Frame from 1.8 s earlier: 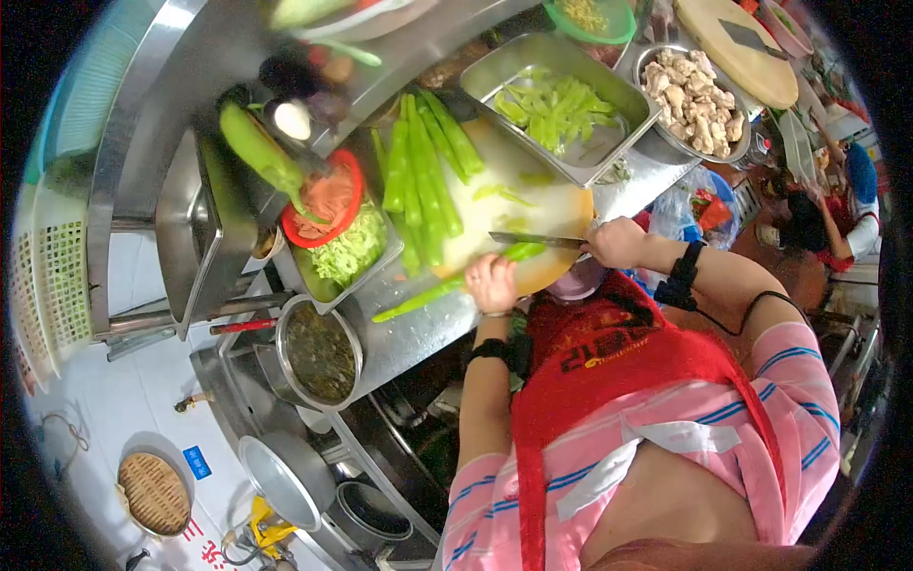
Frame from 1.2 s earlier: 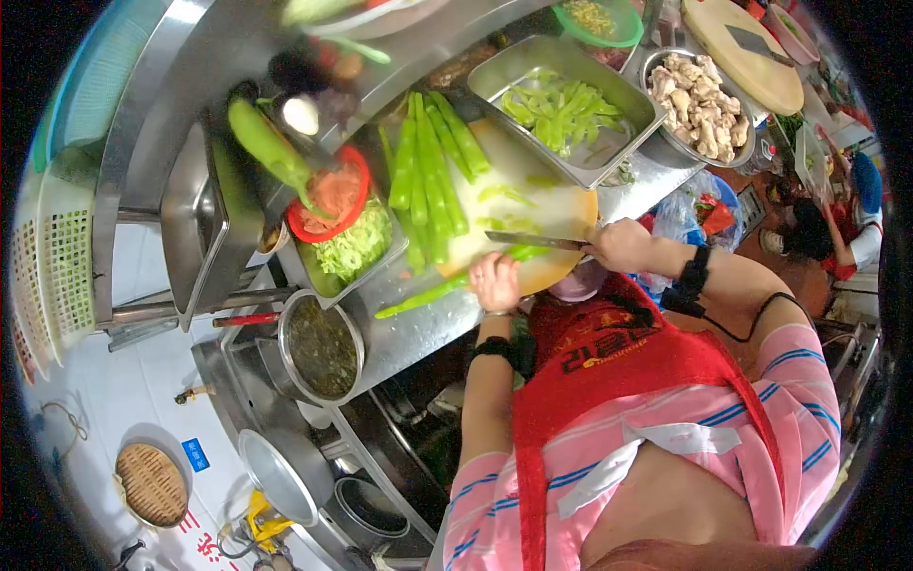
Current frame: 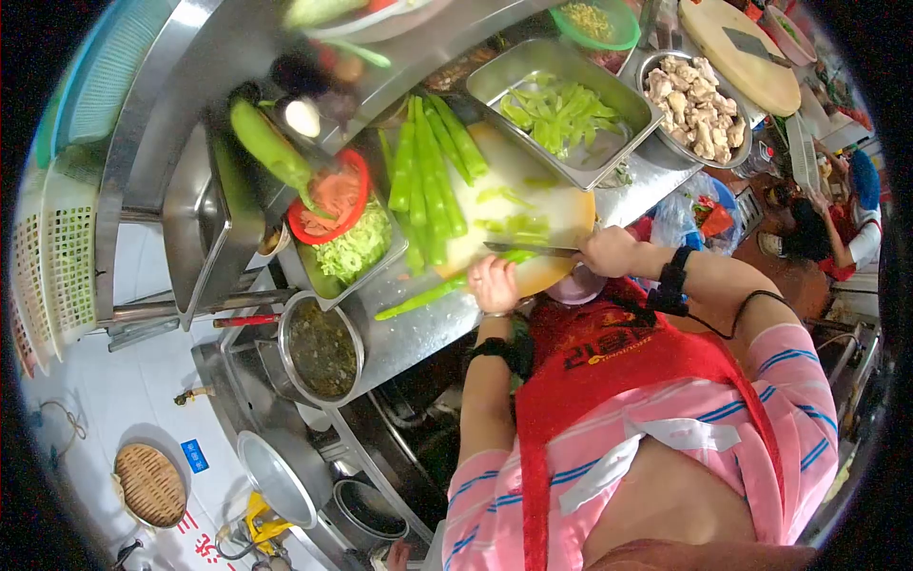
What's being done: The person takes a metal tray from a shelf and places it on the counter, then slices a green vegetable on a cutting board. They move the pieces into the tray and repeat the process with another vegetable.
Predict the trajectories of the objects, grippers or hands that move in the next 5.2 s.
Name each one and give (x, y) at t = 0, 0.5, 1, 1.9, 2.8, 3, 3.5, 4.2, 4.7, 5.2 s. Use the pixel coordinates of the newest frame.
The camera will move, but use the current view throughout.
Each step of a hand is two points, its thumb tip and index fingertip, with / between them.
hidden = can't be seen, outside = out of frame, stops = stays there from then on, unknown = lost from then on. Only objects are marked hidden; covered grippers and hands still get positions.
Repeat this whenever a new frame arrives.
long green vegetable stalk: (456, 284) (461, 278) (461, 277) (459, 280) (453, 282) (462, 277) (460, 280) (459, 280) (457, 281) (471, 272)
right hand: (580, 260)/(590, 247) (589, 246)/(600, 236) (587, 243)/(598, 232) (579, 249)/(590, 237) (581, 243)/(590, 232) (584, 245)/(590, 235) (586, 246)/(590, 237) (584, 249)/(588, 237) (571, 256)/(584, 245) (580, 245)/(589, 234)

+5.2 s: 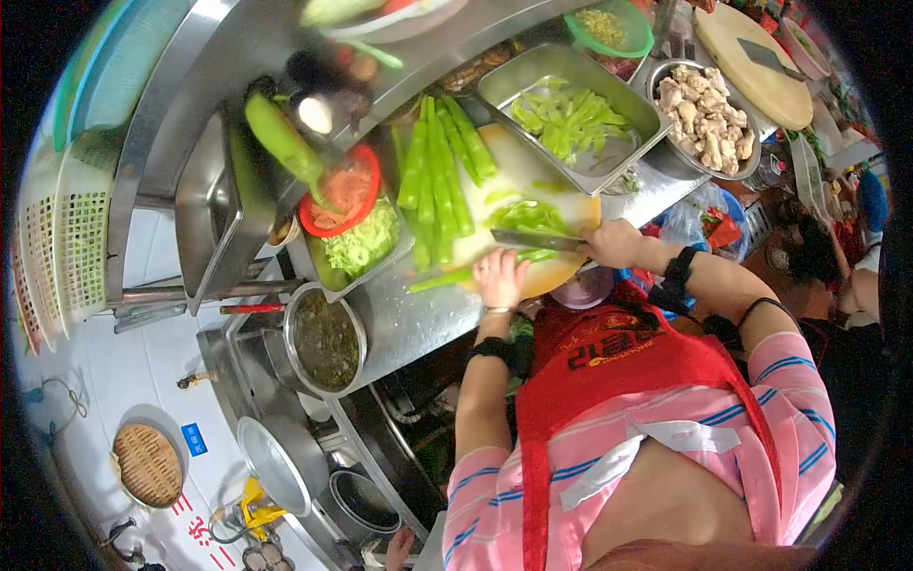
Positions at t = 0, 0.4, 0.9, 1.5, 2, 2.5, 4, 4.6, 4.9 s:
kitchen cleaver: (549, 241) (548, 243) (546, 240) (541, 245) (537, 248) (531, 250) (543, 239) stops
long green vegetable stalk: (475, 271) (479, 270) (477, 271) (475, 272) (473, 272) (470, 271) (470, 264) (492, 262) (437, 265)
left hand: (521, 262)/(510, 253) (510, 265)/(506, 259) (510, 265)/(506, 260) (509, 262)/(505, 259) (511, 264)/(505, 259) (508, 264)/(501, 258) (444, 270)/(462, 269) (485, 283)/(473, 266) (437, 301)/(433, 286)

